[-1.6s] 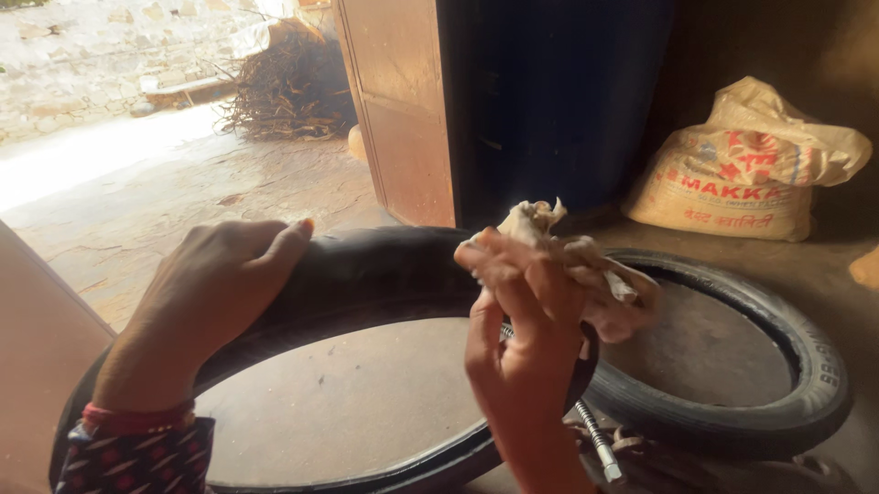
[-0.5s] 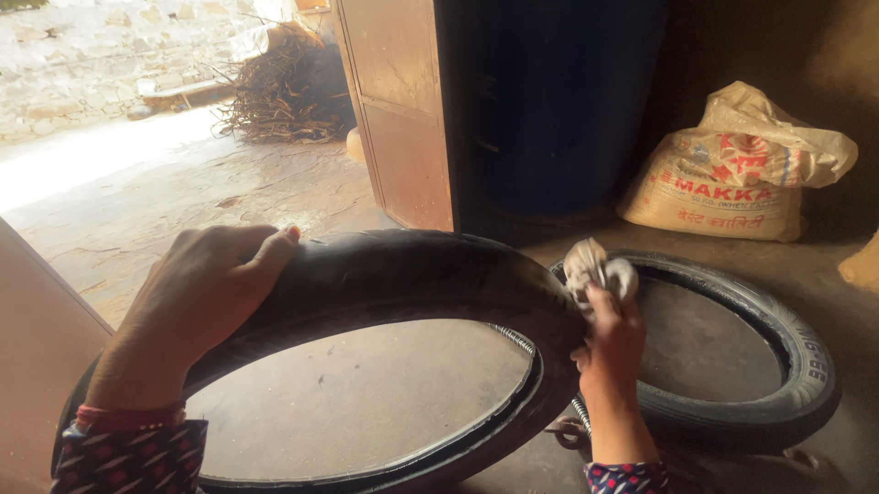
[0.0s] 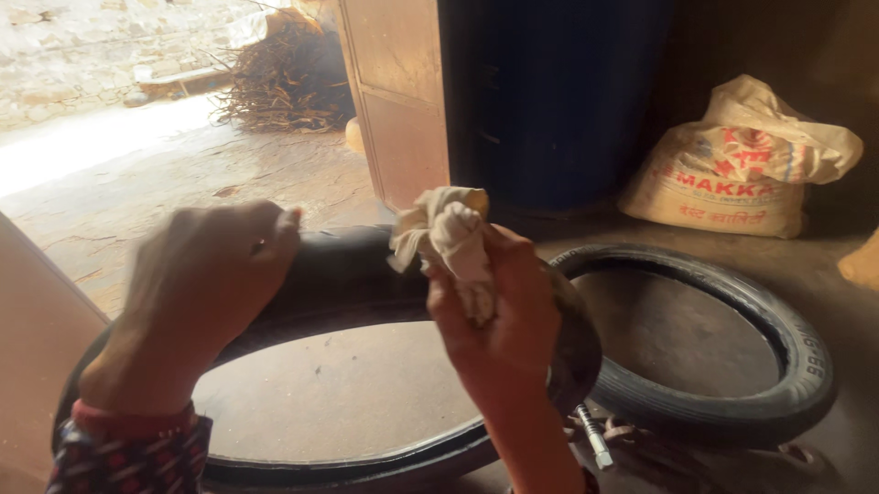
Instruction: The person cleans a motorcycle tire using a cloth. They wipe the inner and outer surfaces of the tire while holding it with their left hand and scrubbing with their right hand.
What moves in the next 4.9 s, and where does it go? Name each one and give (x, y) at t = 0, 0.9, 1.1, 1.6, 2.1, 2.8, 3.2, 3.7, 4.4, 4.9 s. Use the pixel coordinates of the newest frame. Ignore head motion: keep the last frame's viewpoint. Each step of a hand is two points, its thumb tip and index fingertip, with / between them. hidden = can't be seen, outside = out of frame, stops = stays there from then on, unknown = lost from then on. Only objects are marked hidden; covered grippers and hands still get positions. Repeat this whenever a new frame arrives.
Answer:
black motorcycle tire: (350, 285) (394, 259) (374, 261) (394, 253) (394, 258) (410, 233) (385, 239) (385, 256) stops
off-white cleaning cloth: (446, 240) (493, 239) (488, 255) (580, 304) (612, 395) (605, 246) (576, 263) (499, 261) (619, 361) (530, 259)
left hand: (301, 213)/(280, 261) (355, 218)/(335, 227) (342, 210)/(349, 215) (324, 206)/(329, 208) (410, 294)/(352, 234) (291, 225)/(288, 201) (282, 221)/(285, 217) (322, 235)/(317, 238) (249, 238)/(257, 221) (341, 230)/(319, 234)
right hand: (434, 266)/(466, 228) (487, 281)/(487, 235) (405, 294)/(388, 255) (548, 320)/(570, 286) (531, 356)/(602, 326) (513, 284)/(552, 229) (551, 285)/(576, 232) (492, 275)/(478, 228) (621, 345)/(616, 344) (487, 269)/(517, 237)

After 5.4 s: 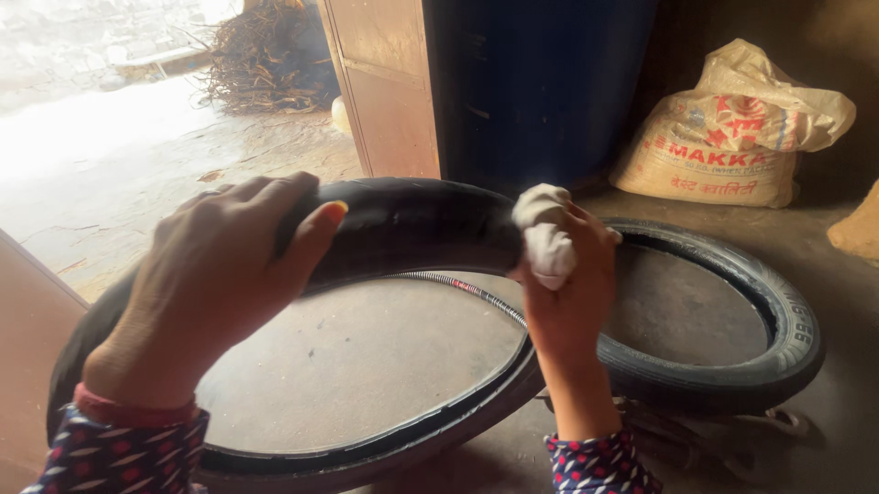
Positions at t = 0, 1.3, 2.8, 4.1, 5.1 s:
black motorcycle tire: (378, 236) (323, 221) (383, 213) (367, 221) (392, 206)
off-white cleaning cloth: (548, 233) (391, 186) (315, 312) (475, 215) (539, 366)
left hand: (333, 215)/(304, 236) (277, 190)/(282, 200) (300, 159)/(335, 173) (301, 174)/(331, 173) (290, 190)/(319, 172)
right hand: (520, 242)/(540, 214) (320, 243)/(333, 206) (297, 361)/(291, 324) (423, 251)/(423, 204) (528, 380)/(549, 348)

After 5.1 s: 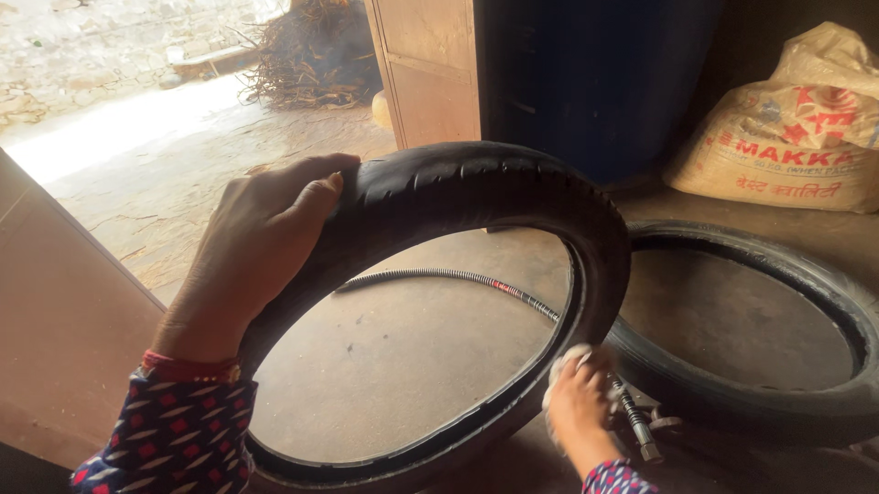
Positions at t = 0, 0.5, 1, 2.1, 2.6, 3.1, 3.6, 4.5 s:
black motorcycle tire: (429, 200) (420, 212) (422, 235) (414, 217) (429, 223) (408, 213) (376, 233) (426, 206)
off-white cleaning cloth: (577, 373) (527, 321) (558, 351) (322, 369) (299, 436) (363, 342) (409, 189) (380, 215)
left hand: (321, 182)/(352, 164) (307, 176)/(336, 166) (320, 194)/(344, 181) (345, 166)/(344, 176) (333, 176)/(336, 181) (312, 166)/(314, 176) (266, 191)/(280, 191) (280, 170)/(320, 188)
right hand: (564, 388)/(587, 355) (518, 334)/(511, 313) (542, 373)/(541, 365) (320, 367)/(307, 336) (272, 456)/(276, 422) (357, 360)/(388, 310) (368, 203)/(391, 159) (360, 248)/(368, 211)

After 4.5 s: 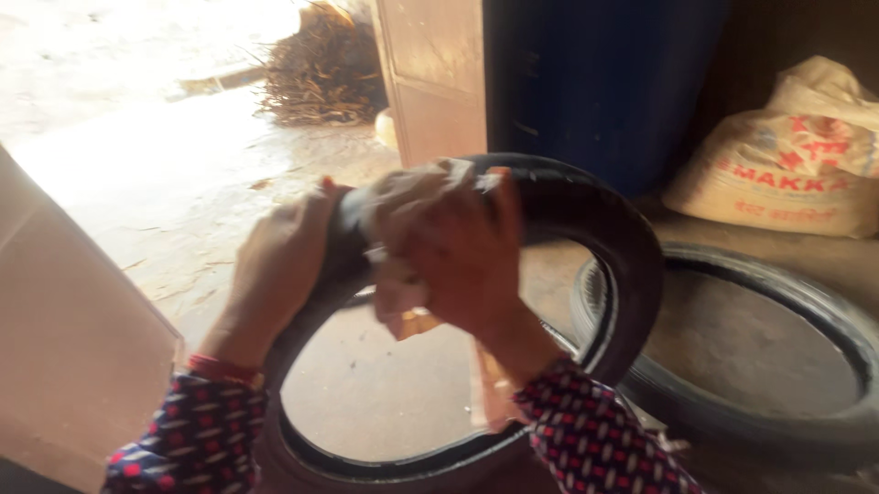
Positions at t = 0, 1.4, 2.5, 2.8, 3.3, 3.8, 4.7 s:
black motorcycle tire: (453, 220) (431, 210) (422, 208) (425, 207) (461, 202) (438, 221) (421, 228)
off-white cleaning cloth: (412, 226) (506, 464) (495, 436) (508, 344) (410, 246) (566, 200) (480, 169)
left hand: (320, 182)/(352, 200) (302, 192)/(328, 201) (312, 185)/(325, 205) (318, 186)/(335, 207) (347, 198)/(362, 209) (349, 200)/(360, 201) (351, 201)/(356, 201)
right hand: (391, 258)/(401, 223) (501, 444)/(490, 415) (508, 423)/(506, 408) (531, 339)/(525, 318) (405, 293)/(387, 251) (549, 244)/(570, 186) (481, 168)/(472, 158)

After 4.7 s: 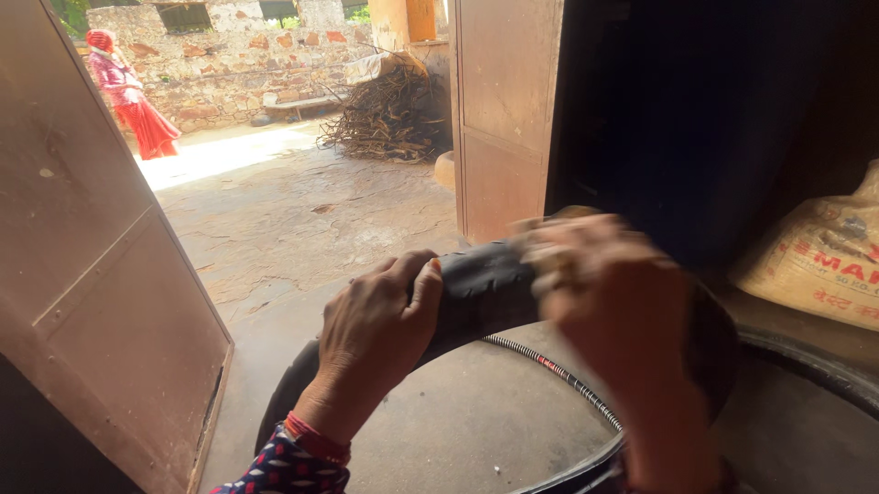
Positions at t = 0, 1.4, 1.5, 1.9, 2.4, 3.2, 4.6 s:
black motorcycle tire: (494, 296) (503, 289) (502, 290) (542, 289) (491, 283) (504, 260) (566, 296)
off-white cleaning cloth: (563, 250) (731, 320) (712, 305) (476, 300) (515, 277) (519, 275) (543, 377)
left hand: (432, 264)/(433, 261) (399, 265)/(416, 259) (400, 267)/(417, 259) (413, 268)/(422, 259) (403, 250)/(415, 242) (389, 246)/(406, 235) (475, 274)/(488, 256)
right hand: (565, 249)/(555, 236) (765, 325)/(726, 324) (752, 283)/(720, 286) (465, 315)/(459, 278) (519, 314)/(506, 272) (509, 314)/(511, 273) (520, 387)/(590, 348)

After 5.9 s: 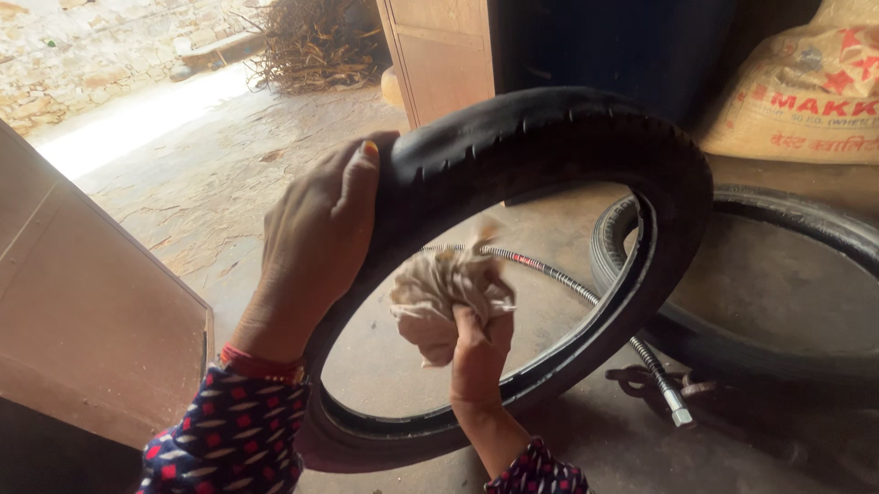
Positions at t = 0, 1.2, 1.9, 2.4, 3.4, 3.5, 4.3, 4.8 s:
black motorcycle tire: (492, 162) (475, 163) (481, 171) (489, 169) (475, 170) (475, 169) (479, 174) (481, 177)
off-white cleaning cloth: (442, 295) (443, 434) (560, 324) (449, 412) (337, 386) (337, 391) (367, 444) (361, 443)
left hand: (358, 147)/(386, 135) (338, 161)/(363, 153) (341, 164)/(370, 156) (351, 160)/(376, 149) (338, 163)/(361, 152) (339, 161)/(361, 151) (343, 161)/(363, 150) (350, 163)/(372, 153)
right hand: (461, 306)/(471, 268) (449, 455)/(439, 435) (547, 337)/(548, 327) (444, 426)/(430, 417) (344, 369)/(336, 338) (318, 395)/(328, 358) (330, 415)/(330, 402) (345, 393)/(339, 399)

